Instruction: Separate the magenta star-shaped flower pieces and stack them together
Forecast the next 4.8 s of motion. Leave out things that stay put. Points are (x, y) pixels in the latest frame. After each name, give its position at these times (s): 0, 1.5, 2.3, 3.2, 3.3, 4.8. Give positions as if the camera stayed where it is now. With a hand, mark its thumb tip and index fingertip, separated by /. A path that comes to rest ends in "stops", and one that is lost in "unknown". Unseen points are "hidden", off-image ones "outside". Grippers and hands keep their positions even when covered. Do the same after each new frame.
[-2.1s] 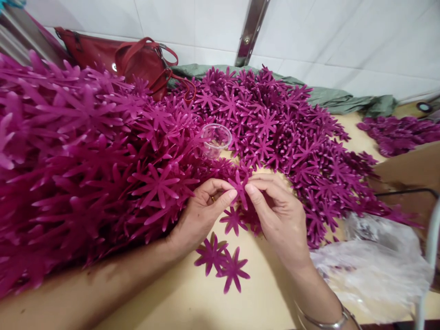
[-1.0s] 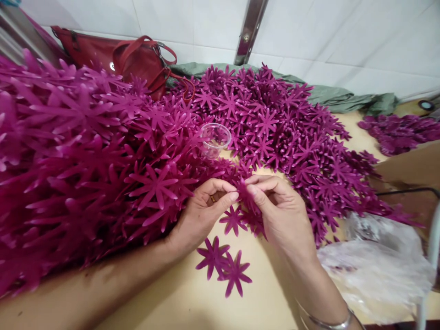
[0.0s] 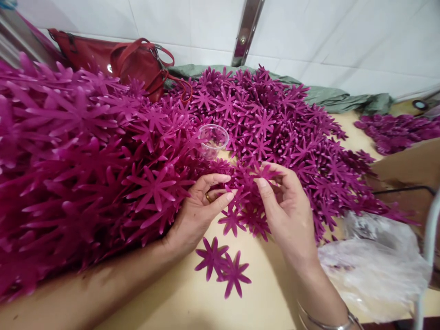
magenta star flower piece: (211, 257) (211, 257) (244, 189) (229, 183) (226, 174) (212, 167)
magenta star flower piece: (234, 274) (234, 274) (247, 191) (233, 182) (230, 173) (237, 168)
magenta star flower piece: (260, 174) (234, 187) hidden hidden hidden hidden
left hand: (234, 193)/(227, 180) (228, 187)/(224, 188) (227, 194)/(233, 175) (229, 188)/(228, 192) (227, 180)/(229, 178) (200, 167)/(198, 170)
right hand: (262, 180)/(265, 168) (255, 189)/(262, 186) (252, 203)/(243, 198) (233, 185)/(244, 199) (230, 175)/(242, 192) (244, 161)/(245, 156)

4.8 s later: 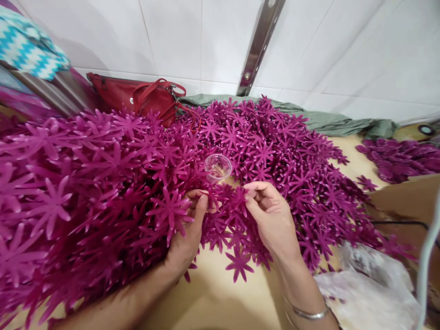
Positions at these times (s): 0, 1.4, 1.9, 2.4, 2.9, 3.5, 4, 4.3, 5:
magenta star flower piece: (216, 196) hidden (229, 204) (231, 213) hidden hidden hidden hidden hidden
magenta star flower piece: (238, 199) (230, 202) (232, 201) (234, 208) hidden hidden hidden hidden hidden
magenta star flower piece: hidden hidden hidden hidden hidden (273, 167) (277, 167) (250, 181) (241, 191)
right hand: (244, 194)/(245, 189) (240, 203)/(233, 197) (240, 196)/(239, 200) (241, 205)/(239, 205) (247, 174)/(246, 166) (279, 165)/(275, 169) (285, 162)/(280, 160) (256, 174)/(252, 173) (251, 189)/(252, 188)

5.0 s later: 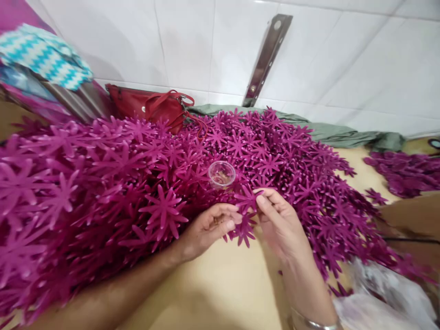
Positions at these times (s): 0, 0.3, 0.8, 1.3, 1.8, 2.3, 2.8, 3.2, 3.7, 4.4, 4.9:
magenta star flower piece: (247, 199) (241, 215) (243, 226) (236, 222) (230, 215) (224, 208) (229, 206) hidden hidden hidden (235, 209)
left hand: (236, 223)/(239, 214) (228, 217)/(235, 209) (238, 228)/(239, 212) (235, 221)/(236, 208) (228, 210)/(225, 188) (226, 209)/(224, 188) (229, 212)/(227, 192) (236, 215)/(234, 196) (233, 227)/(228, 227) (231, 224)/(230, 221) (230, 215)/(225, 206)
right hand: (257, 197)/(258, 196) (248, 211)/(247, 209) (245, 201)/(237, 191) (213, 182)/(212, 186) (205, 177)/(211, 184) (221, 226)/(220, 208) (230, 241)/(228, 216) (220, 188)/(218, 183) (204, 178)/(208, 186) (204, 175)/(210, 184) (232, 174)/(229, 175)

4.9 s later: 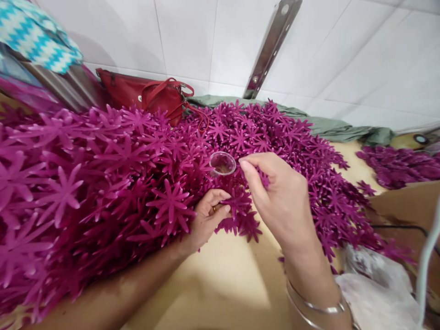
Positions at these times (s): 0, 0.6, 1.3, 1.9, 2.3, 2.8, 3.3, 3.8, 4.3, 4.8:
magenta star flower piece: (237, 202) (236, 201) (240, 216) (241, 208) (242, 217) (246, 210) (245, 215) (242, 217) (241, 212) (237, 202)
left hand: (233, 207)/(227, 199) (234, 205)/(226, 191) (241, 219)/(237, 210) (238, 211)/(237, 199) (241, 219)/(240, 205) (242, 224)/(241, 207) (235, 213)/(240, 211) (236, 214)/(235, 218) (236, 215)/(239, 205) (234, 211)/(237, 201)
right hand: (238, 167)/(233, 168) (245, 219)/(239, 208) (244, 220)/(245, 216) (252, 224)/(242, 216) (251, 221)/(252, 214) (250, 225)/(249, 212) (252, 219)/(257, 206) (246, 220)/(246, 209) (250, 221)/(240, 208) (246, 229)/(236, 216)

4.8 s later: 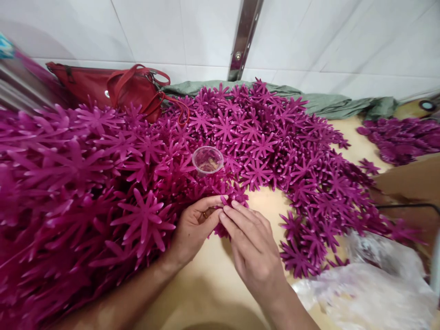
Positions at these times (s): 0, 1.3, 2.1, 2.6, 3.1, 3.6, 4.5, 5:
left hand: (224, 212)/(227, 199) (225, 209)/(228, 201) (220, 203)/(218, 195) (225, 208)/(224, 201) (221, 205)/(223, 205) (219, 204)/(222, 206) (220, 210)/(220, 213) (216, 209)/(214, 209)
right hand: (237, 232)/(224, 219) (183, 165)/(193, 171) (226, 232)/(217, 213) (236, 203)/(239, 181) (232, 200)/(229, 197) (225, 206)/(222, 204) (227, 210)/(221, 217) (237, 199)/(238, 205)

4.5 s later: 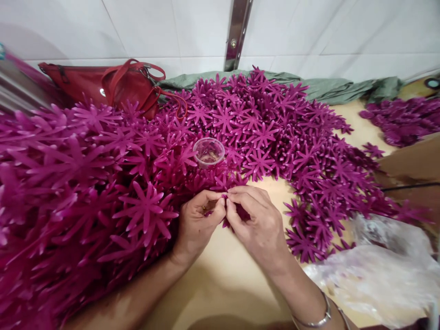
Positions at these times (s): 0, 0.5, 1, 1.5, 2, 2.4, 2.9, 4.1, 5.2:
magenta star flower piece: hidden (238, 191) (262, 190) (237, 188) (231, 192) (232, 189) (232, 191) (228, 194) (248, 180)
left hand: (224, 201)/(224, 204) (220, 200)/(218, 200) (204, 188)/(207, 185) (229, 201)/(232, 199) (221, 194)/(222, 195) (222, 196)/(224, 194) (221, 196)/(226, 193) (221, 194)/(218, 197) (214, 189)/(213, 191)
right hand: (230, 200)/(225, 207) (240, 189)/(242, 195) (268, 178)/(266, 180) (244, 192)/(238, 188) (242, 190)/(240, 183) (238, 190)/(240, 184) (237, 191)/(235, 188) (232, 194)/(231, 194) (254, 179)/(257, 174)

